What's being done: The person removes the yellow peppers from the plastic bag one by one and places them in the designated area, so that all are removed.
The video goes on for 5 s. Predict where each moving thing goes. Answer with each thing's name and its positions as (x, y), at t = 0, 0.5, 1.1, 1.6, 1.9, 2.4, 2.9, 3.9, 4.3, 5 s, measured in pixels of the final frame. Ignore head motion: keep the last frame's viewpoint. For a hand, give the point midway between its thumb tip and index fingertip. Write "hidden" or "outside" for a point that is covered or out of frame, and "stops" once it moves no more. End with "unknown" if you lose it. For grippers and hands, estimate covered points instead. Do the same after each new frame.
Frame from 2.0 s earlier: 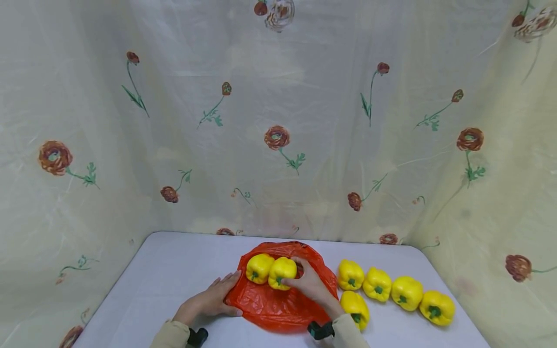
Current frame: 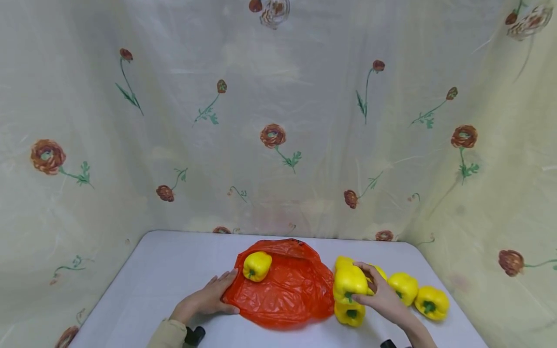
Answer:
yellow bell pepper: (350, 284) (377, 292) (381, 301) (381, 306) (380, 311) stops
right hand: (353, 271) (378, 278) (383, 286) (382, 292) (380, 297) (380, 299) (380, 292) (385, 282) (382, 275) (353, 260)

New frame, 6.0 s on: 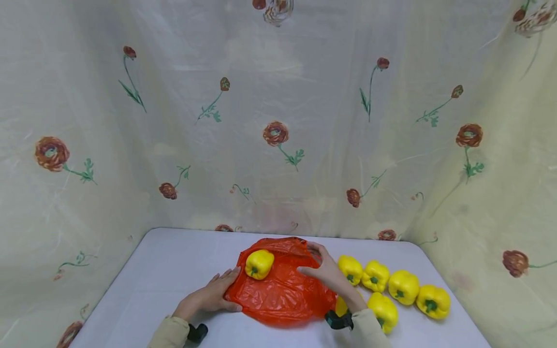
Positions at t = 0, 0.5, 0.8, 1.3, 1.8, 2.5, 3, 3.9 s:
right hand: (307, 249) (290, 249) (282, 250) (274, 252) (271, 254) (267, 263) (268, 261) (273, 258)

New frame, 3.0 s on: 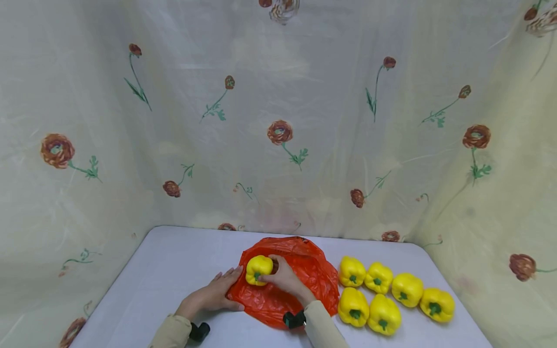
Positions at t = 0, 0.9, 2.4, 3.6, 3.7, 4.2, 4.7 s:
yellow bell pepper: (259, 271) (264, 267) (312, 292) (401, 304) (407, 308) (430, 322) (419, 328)
right hand: (270, 261) (276, 257) (320, 279) (402, 293) (409, 295) (431, 306) (422, 312)

